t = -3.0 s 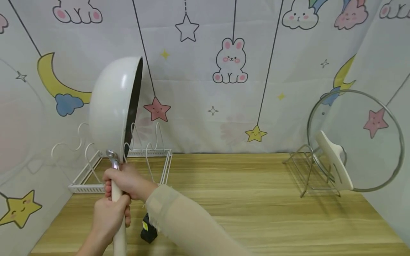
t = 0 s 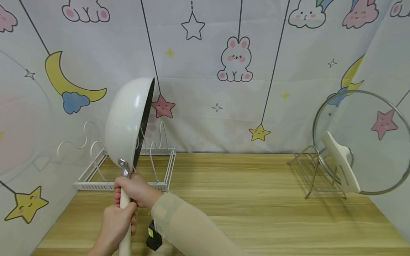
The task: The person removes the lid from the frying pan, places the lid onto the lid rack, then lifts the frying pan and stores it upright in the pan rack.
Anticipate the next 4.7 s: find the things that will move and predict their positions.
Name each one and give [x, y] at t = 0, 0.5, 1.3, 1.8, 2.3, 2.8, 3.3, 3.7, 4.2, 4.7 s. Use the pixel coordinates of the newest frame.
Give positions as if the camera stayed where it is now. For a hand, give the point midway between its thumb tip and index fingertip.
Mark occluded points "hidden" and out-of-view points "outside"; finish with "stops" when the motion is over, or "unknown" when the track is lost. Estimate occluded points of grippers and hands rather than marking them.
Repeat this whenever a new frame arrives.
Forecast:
white frying pan: [129, 127] [130, 130] [132, 134] [132, 136] [133, 138] [133, 138] [133, 139] [132, 139] [126, 139] [120, 139]
left hand: [134, 210] [135, 212] [136, 214] [136, 214] [138, 216] [138, 219] [139, 220] [140, 220] [142, 216] [138, 215]
right hand: [114, 187] [116, 189] [117, 192] [118, 193] [119, 194] stops

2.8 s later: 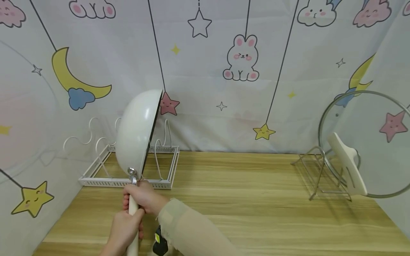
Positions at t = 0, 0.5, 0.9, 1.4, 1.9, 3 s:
white frying pan: [138, 136] [137, 137] [137, 137] [131, 137] [125, 137] hidden

